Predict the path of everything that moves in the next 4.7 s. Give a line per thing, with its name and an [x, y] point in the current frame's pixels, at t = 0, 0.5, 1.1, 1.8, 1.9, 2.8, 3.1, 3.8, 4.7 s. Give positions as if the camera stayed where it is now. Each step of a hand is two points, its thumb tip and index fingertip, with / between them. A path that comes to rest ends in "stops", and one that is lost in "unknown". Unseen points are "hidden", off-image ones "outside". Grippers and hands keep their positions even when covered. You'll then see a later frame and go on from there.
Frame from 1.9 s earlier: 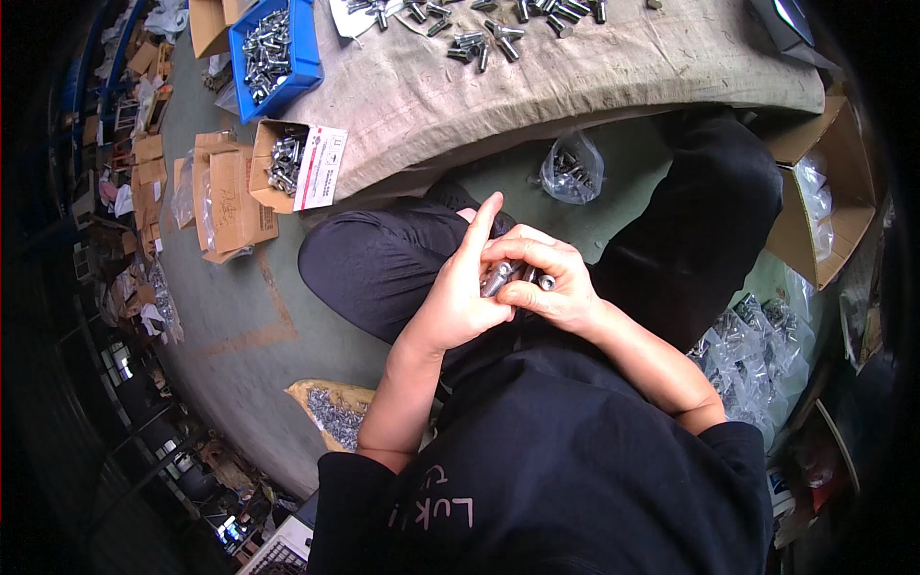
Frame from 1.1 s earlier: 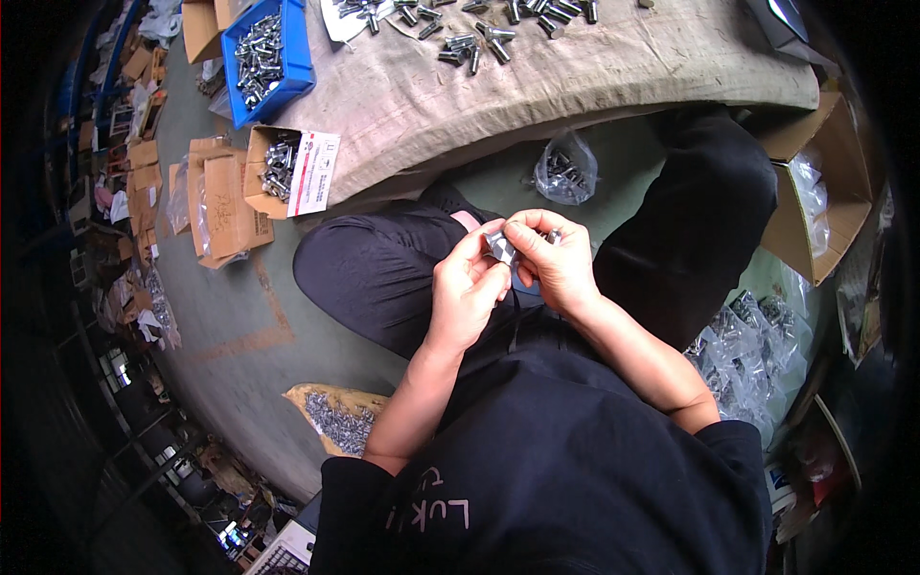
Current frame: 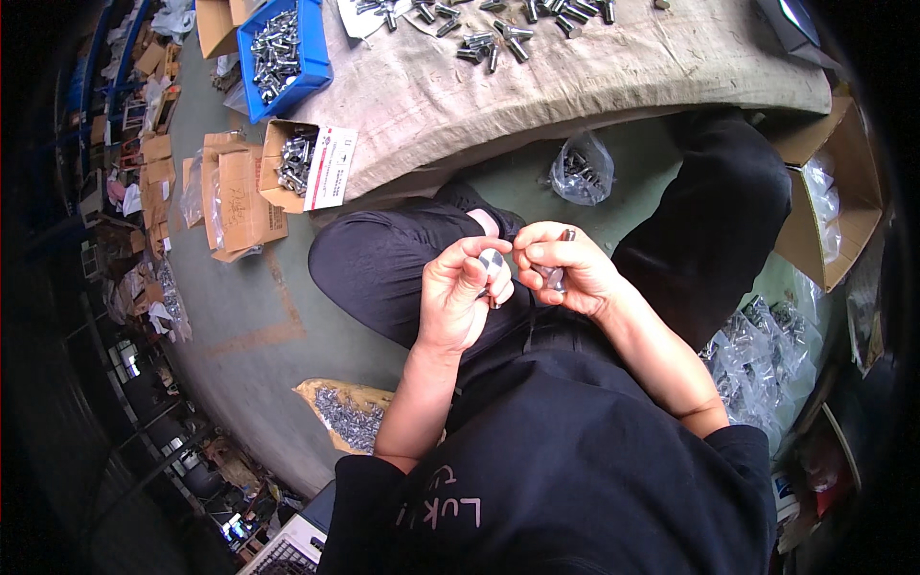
handful of steel bolts: [556, 267] [545, 276] [543, 276] [552, 263] [557, 258] [553, 241] [543, 249] [519, 265] [538, 237]
steel flat-head bolt: [489, 263] [495, 260] [509, 256] hidden hidden hidden hidden hidden hidden
left hand: [469, 265]/[503, 247] [511, 263]/[503, 241] [508, 261]/[507, 242] [388, 123]/[397, 110] [440, 157]/[449, 142] [488, 248]/[484, 201] [461, 234]/[472, 209] [478, 238]/[490, 216] [483, 240]/[488, 217]
right hand: [535, 244]/[523, 242] [518, 248]/[507, 250] [519, 243]/[508, 253] [541, 232]/[538, 243] [539, 235]/[538, 240] [515, 248]/[513, 227] [508, 262]/[523, 249] [513, 238]/[506, 240] [542, 199]/[524, 211]

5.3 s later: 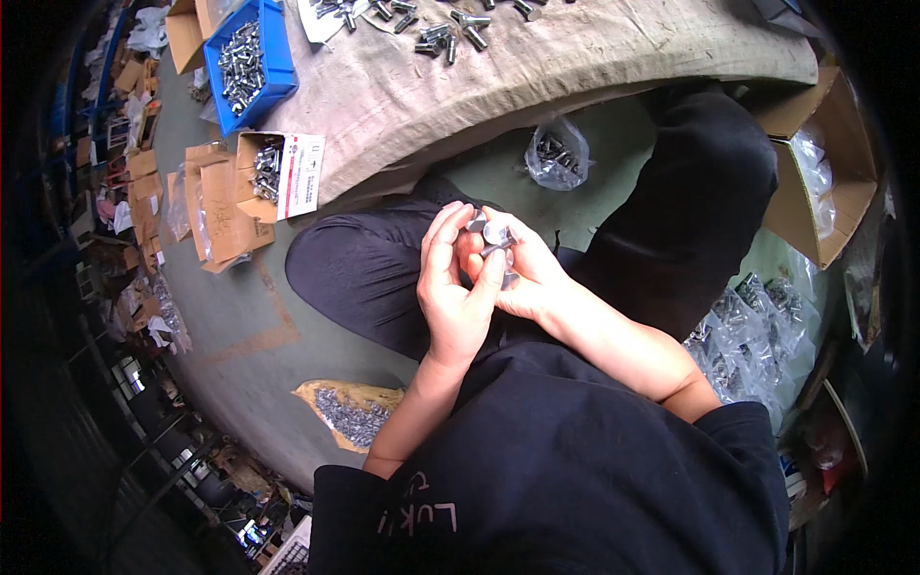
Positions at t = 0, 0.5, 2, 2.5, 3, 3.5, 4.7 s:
handful of steel bolts: [494, 239] [495, 252] [529, 195] [477, 218] [456, 234] [453, 251] [458, 280]
left hand: [495, 251]/[464, 210] [484, 258]/[476, 217] [446, 175]/[492, 165] [452, 192]/[477, 180] [420, 208]/[455, 180] [417, 219]/[454, 215] [421, 236]/[479, 235]
right hand: [491, 204]/[479, 218] [480, 220]/[467, 236] [506, 185]/[508, 184] [517, 181]/[518, 177] [486, 250]/[487, 228] [499, 235]/[497, 219] [481, 257]/[478, 253]

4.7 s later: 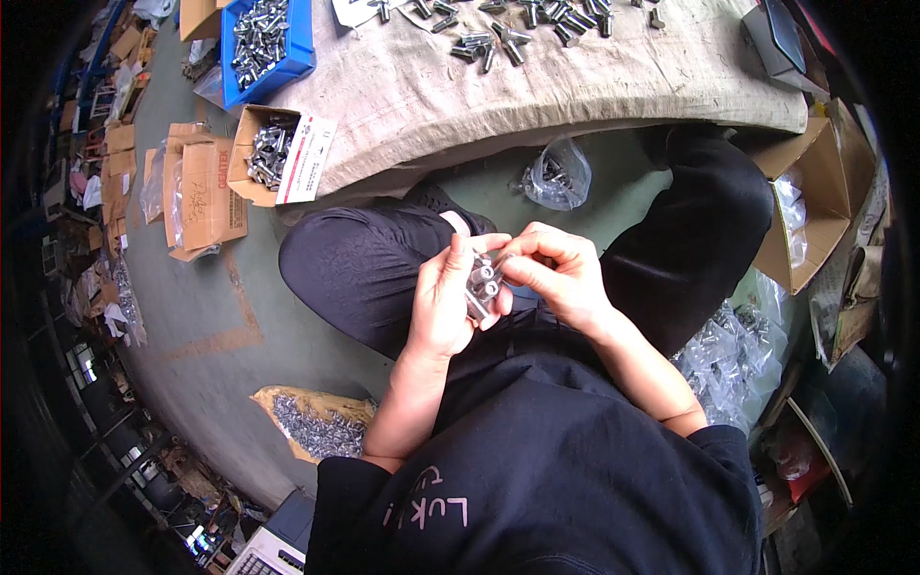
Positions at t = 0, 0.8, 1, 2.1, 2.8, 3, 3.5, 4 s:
handful of steel bolts: [483, 283] [484, 288] [485, 287] [488, 293] [525, 260] [540, 279] [538, 262] [535, 272]
left hand: [452, 235]/[504, 241] [476, 257]/[488, 239] [478, 259]/[487, 245] [470, 272]/[484, 223] [463, 256]/[477, 238] [475, 267]/[481, 240] [485, 270]/[477, 246] [462, 259]/[470, 226]
right hand: [509, 262]/[505, 259] [512, 262]/[506, 256] [505, 264]/[499, 251] [491, 284]/[482, 269] [522, 259]/[512, 236] [534, 241]/[522, 249] [511, 259]/[500, 243] [525, 242]/[514, 237]

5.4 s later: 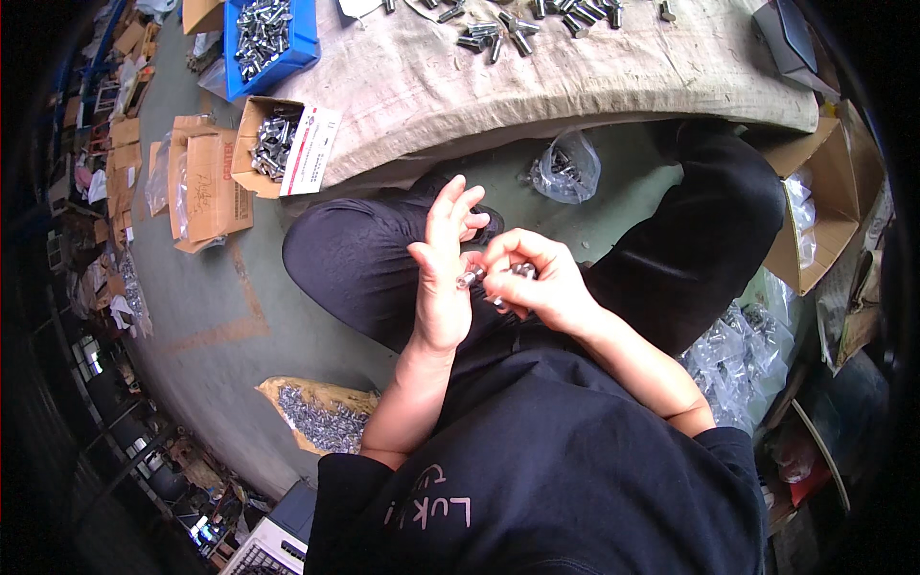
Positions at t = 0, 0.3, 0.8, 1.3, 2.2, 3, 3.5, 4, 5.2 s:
handful of steel bolts: [513, 277] [517, 271] [528, 265] [539, 234] [533, 217] [537, 271] [553, 253] [509, 213] hidden
left hand: [397, 246]/[461, 182] [453, 235]/[471, 185] [504, 258]/[495, 231] [479, 236]/[483, 219] [486, 227]/[488, 211] [526, 267]/[549, 240] [534, 233]/[548, 209] [495, 197]/[515, 161] [456, 85]/[461, 77]
right hand: [492, 279]/[491, 268] [493, 273]/[486, 255] [529, 230]/[508, 235] [542, 208]/[520, 215] [540, 192]/[521, 194] [523, 217]/[497, 226] [530, 206]/[509, 210] [496, 171]/[475, 185] [581, 169]/[580, 173]

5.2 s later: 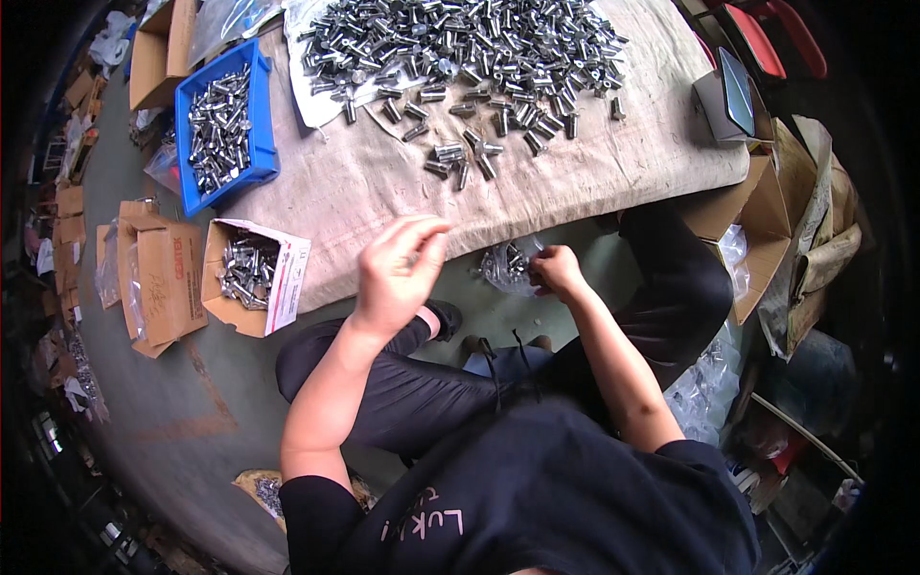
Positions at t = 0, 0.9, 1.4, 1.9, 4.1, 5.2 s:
left hand: [438, 235]/[442, 226] outside unknown
right hand: [532, 261]/[530, 264] [633, 388]/[622, 363] outside outside [544, 368]/[528, 343] [536, 296]/[526, 279]

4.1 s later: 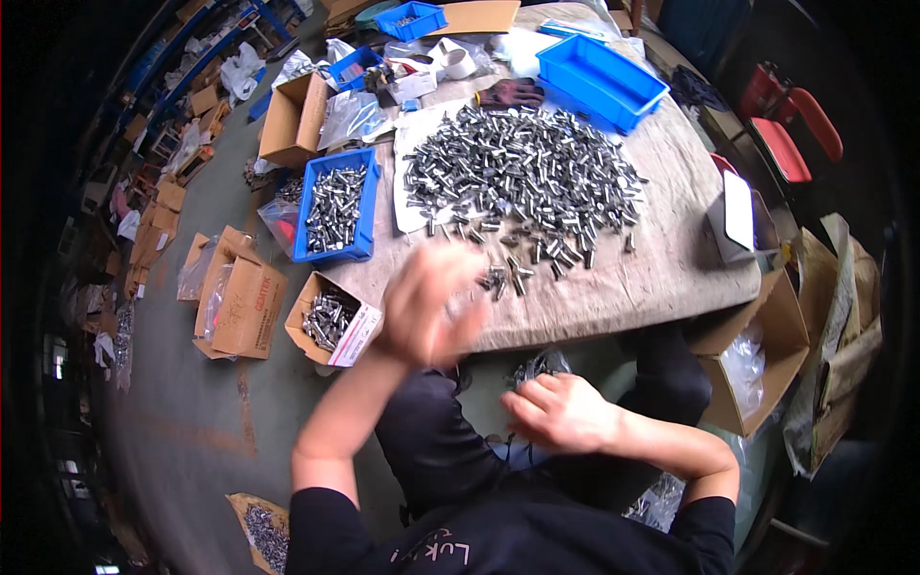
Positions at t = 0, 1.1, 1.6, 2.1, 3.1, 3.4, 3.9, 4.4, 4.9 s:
handful of steel bolts: hidden hidden hidden [459, 214] [487, 217] [476, 221] [501, 269] [514, 300] [503, 297]
left hand: [482, 297]/[476, 266] [477, 197]/[462, 179] [451, 191]/[439, 182] [457, 195]/[453, 197] [459, 208]/[479, 196] [454, 204]/[469, 203] [484, 237]/[510, 244] [491, 269]/[516, 282] [477, 267]/[504, 280]
right hand: [522, 425]/[510, 400] [540, 390]/[535, 375] [549, 410]/[543, 389] [533, 396]/[525, 377] [538, 378]/[529, 355] [535, 371]/[533, 354] [534, 256]/[526, 256] [521, 293]/[525, 282] [518, 306]/[523, 288]

